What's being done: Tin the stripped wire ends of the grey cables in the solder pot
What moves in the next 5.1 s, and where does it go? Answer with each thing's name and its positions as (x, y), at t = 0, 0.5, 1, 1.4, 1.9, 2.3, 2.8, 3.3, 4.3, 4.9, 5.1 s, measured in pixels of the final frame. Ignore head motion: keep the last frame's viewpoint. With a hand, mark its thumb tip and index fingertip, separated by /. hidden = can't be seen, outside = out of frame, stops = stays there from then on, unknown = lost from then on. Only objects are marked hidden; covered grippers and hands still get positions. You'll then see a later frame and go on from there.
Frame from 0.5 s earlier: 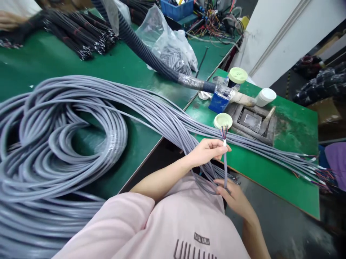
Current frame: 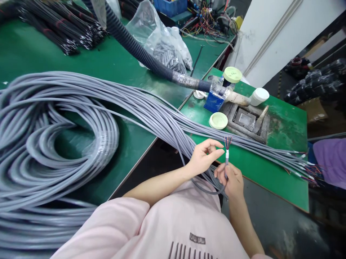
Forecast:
grey cable with stripped wire ends: (227, 165) (223, 163) (221, 162) (221, 162) (221, 161) (228, 175) (227, 169) (228, 160) (242, 150) (255, 148) (264, 149)
left hand: (225, 152)/(224, 148) (222, 144)/(222, 143) (221, 142)/(218, 143) (223, 144)/(220, 143) (223, 144)/(220, 144) (229, 164)/(230, 164) (229, 151)/(225, 153) (224, 142)/(220, 145) (215, 143)/(216, 142) stops
right hand: (226, 166)/(218, 172) (223, 164)/(216, 170) (221, 163)/(214, 170) (220, 163)/(213, 169) (221, 162)/(214, 165) (232, 155)/(222, 156) (228, 155)/(227, 155) (225, 142)/(227, 145) (224, 118)/(222, 118) (241, 114)/(241, 113) (253, 117)/(254, 115)

